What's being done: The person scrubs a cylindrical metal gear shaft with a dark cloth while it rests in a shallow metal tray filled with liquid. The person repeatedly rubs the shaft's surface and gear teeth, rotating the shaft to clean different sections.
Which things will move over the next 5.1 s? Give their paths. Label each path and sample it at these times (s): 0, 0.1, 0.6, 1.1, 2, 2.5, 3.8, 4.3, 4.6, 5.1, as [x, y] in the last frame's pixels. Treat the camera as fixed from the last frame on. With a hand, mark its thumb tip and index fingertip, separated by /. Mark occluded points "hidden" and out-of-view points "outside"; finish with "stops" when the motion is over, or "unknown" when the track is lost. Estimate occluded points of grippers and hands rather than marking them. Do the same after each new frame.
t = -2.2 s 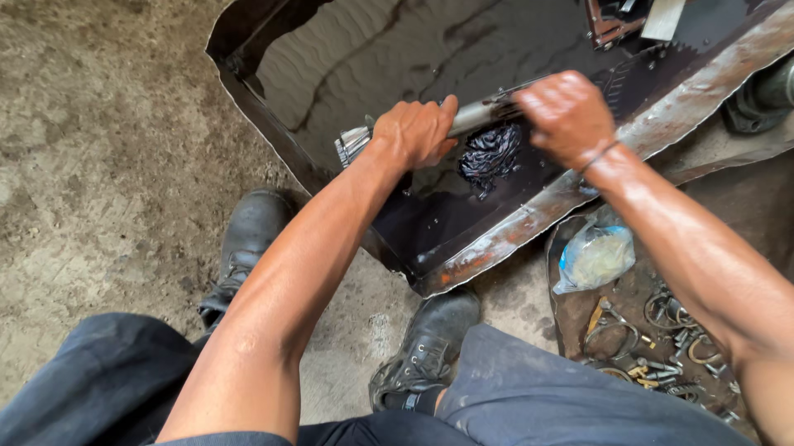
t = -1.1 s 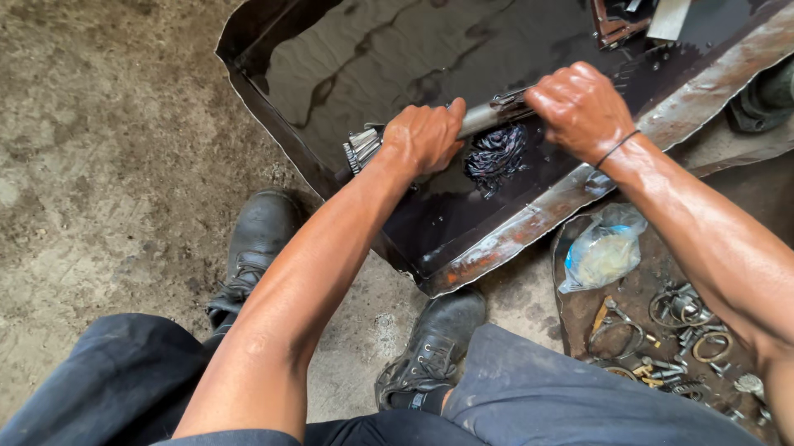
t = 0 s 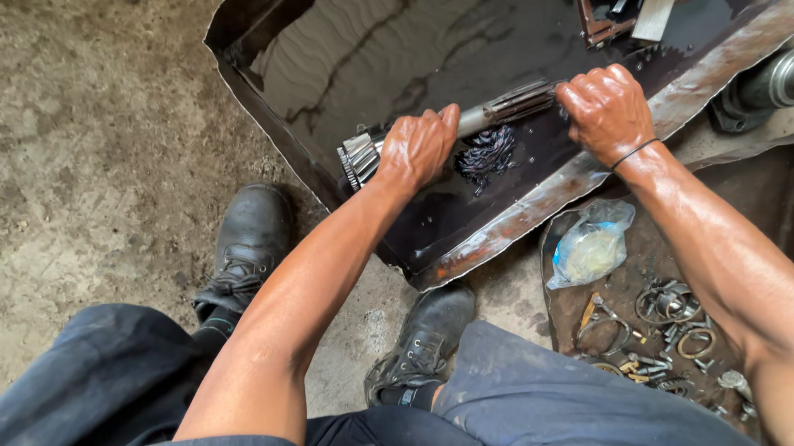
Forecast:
dark crumpled cloth: [486, 154] [486, 154] [486, 154] [486, 154] [486, 154] [486, 154] [493, 184] [486, 185] [486, 183] [503, 180]
small curved metal half-ring: hidden hidden [575, 96] hidden hidden [578, 122] hidden [557, 148] [555, 153] [526, 176]
left hand: [442, 127]/[439, 123] [441, 128]/[438, 124] [440, 129]/[438, 125] [440, 131]/[438, 123] [441, 132]/[438, 129] [441, 135]/[440, 128] [499, 185]/[492, 171] [481, 191]/[477, 180] [492, 176]/[484, 169] [517, 189]/[512, 184]
right hand: [573, 119]/[563, 98] [533, 143]/[518, 112] [591, 105]/[582, 98] [569, 106]/[560, 95] [605, 120]/[601, 97] [585, 127]/[583, 123] [512, 177]/[510, 176] [565, 148]/[562, 144] [557, 151]/[554, 150] [533, 172]/[527, 169]

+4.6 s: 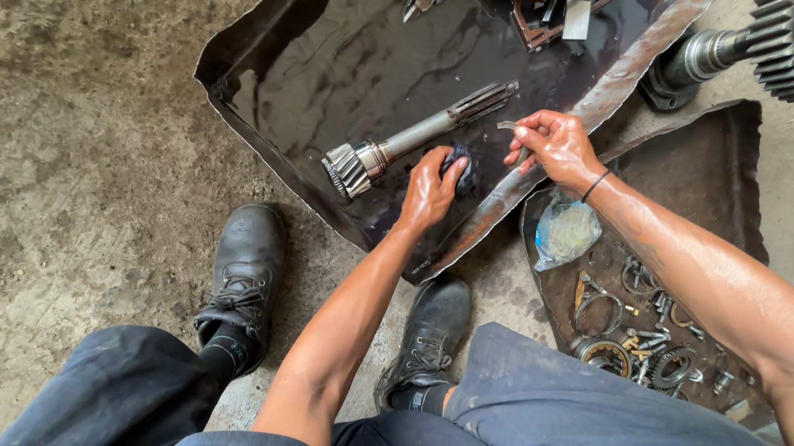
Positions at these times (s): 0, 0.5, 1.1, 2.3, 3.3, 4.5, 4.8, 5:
steel gear shaft: [422, 131] [422, 131] [422, 131] [422, 131] hidden [406, 105] stops
dark crumpled cloth: [458, 168] [473, 164] [459, 158] [417, 140] stops
small curved metal half-ring: [517, 134] [492, 157] [509, 133] hidden hidden [497, 76] [484, 70] [482, 69]
left hand: [462, 162]/[454, 157] [486, 170]/[482, 168] [470, 174]/[457, 150] [81, 212]/[66, 202] [534, 38]/outside [387, 123]/[388, 115] stops
right hand: [518, 131]/[516, 131] [498, 152]/[493, 151] [514, 137]/[510, 135] [404, 110]/[406, 103] [443, 135]/[443, 134] [505, 83]/[504, 78] [496, 75]/[494, 68] [500, 81]/[491, 65]

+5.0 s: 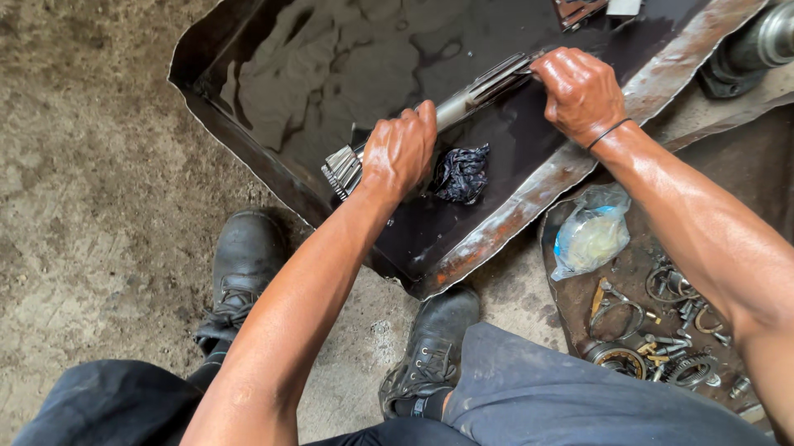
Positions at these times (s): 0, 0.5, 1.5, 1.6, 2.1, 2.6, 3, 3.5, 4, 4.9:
left hand: [417, 133]/[418, 126] [421, 127]/[418, 120] [422, 129]/[420, 121] [422, 128]/[420, 118] [423, 126]/[420, 118] [418, 123]/[417, 114] stops
right hand: [547, 86]/[537, 70] [530, 104]/[515, 77] [551, 104]/[530, 66] [546, 100]/[529, 67] [568, 86]/[552, 63] [533, 110]/[514, 80] [530, 112]/[510, 79] [550, 80]/[532, 53] [548, 71]/[532, 55] [529, 43]/[528, 41]

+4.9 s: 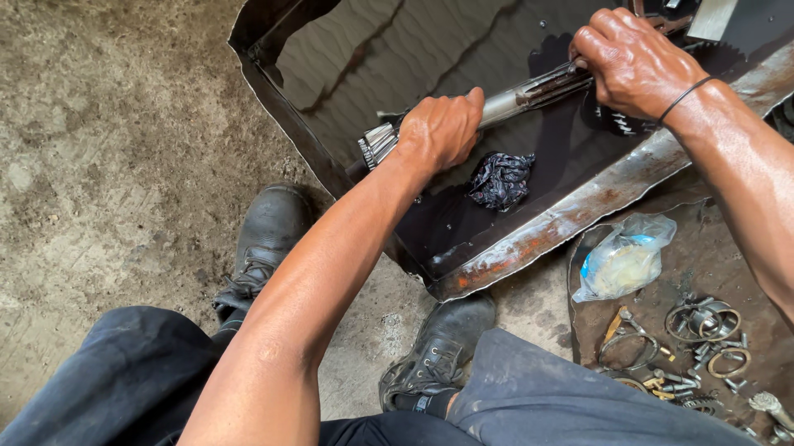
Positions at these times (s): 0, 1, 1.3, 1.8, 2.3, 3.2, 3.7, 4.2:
right hand: [588, 60]/[588, 57] [598, 87]/[588, 65] [606, 73]/[596, 59] [577, 106]/[559, 77] [569, 102]/[552, 76] [581, 82]/[571, 72] [594, 85]/[580, 60] [563, 98]/[546, 85]

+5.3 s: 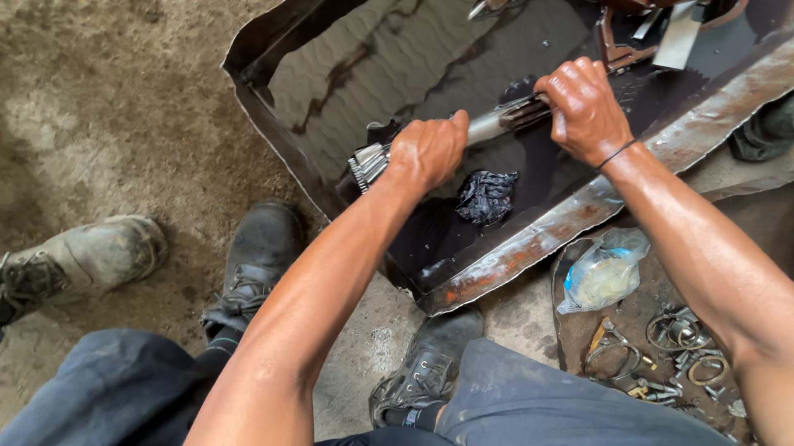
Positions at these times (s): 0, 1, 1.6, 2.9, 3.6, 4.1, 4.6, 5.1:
steel gear shaft: [465, 131] [466, 147] [466, 146] [469, 147] [474, 144] [468, 151] stops
left hand: [452, 139]/[449, 132] [451, 153]/[449, 138] [452, 152]/[450, 137] [447, 161]/[451, 146] [450, 154]/[452, 145] [448, 156]/[448, 148] [447, 156]/[448, 147] [442, 161]/[447, 151]
right hand: [554, 99]/[544, 91] [556, 121]/[539, 107] [551, 134]/[534, 116] [585, 119]/[579, 116] [545, 137]/[531, 127] [573, 125]/[560, 113] [549, 141]/[536, 127] [570, 140]/[562, 122]

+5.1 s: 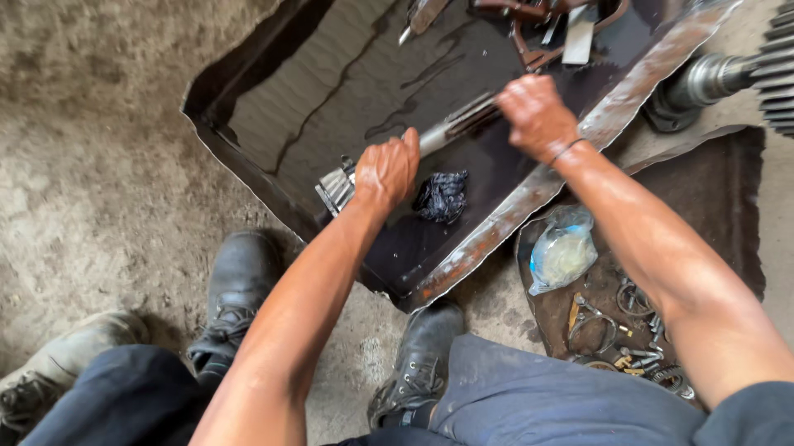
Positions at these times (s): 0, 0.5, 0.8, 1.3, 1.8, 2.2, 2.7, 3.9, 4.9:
steel gear shaft: [416, 146] [417, 155] [422, 167] [431, 168] [431, 168] [431, 168] [431, 168] [431, 168] [456, 180]
dark crumpled cloth: [442, 197] [442, 197] [442, 197] [451, 179] [495, 175] [471, 167] [497, 167] [472, 175] [496, 166]
small curved metal half-ring: hidden hidden hidden [543, 190] [524, 191] [509, 192] [498, 193] [599, 212] hidden
left hand: [402, 161]/[404, 150] [403, 164]/[403, 154] [420, 169]/[420, 153] [456, 191]/[452, 177] [506, 162]/[484, 180] [461, 132]/[469, 140] [508, 176]/[495, 166] [489, 180]/[462, 182] [439, 164]/[420, 138]
right hand: [513, 121]/[502, 106] [492, 189]/[482, 170] [481, 189]/[480, 177] [551, 185]/[542, 170] [502, 200]/[503, 194] [511, 185]/[516, 177] [496, 192]/[496, 194] [608, 214]/[606, 208] [469, 178]/[501, 162]

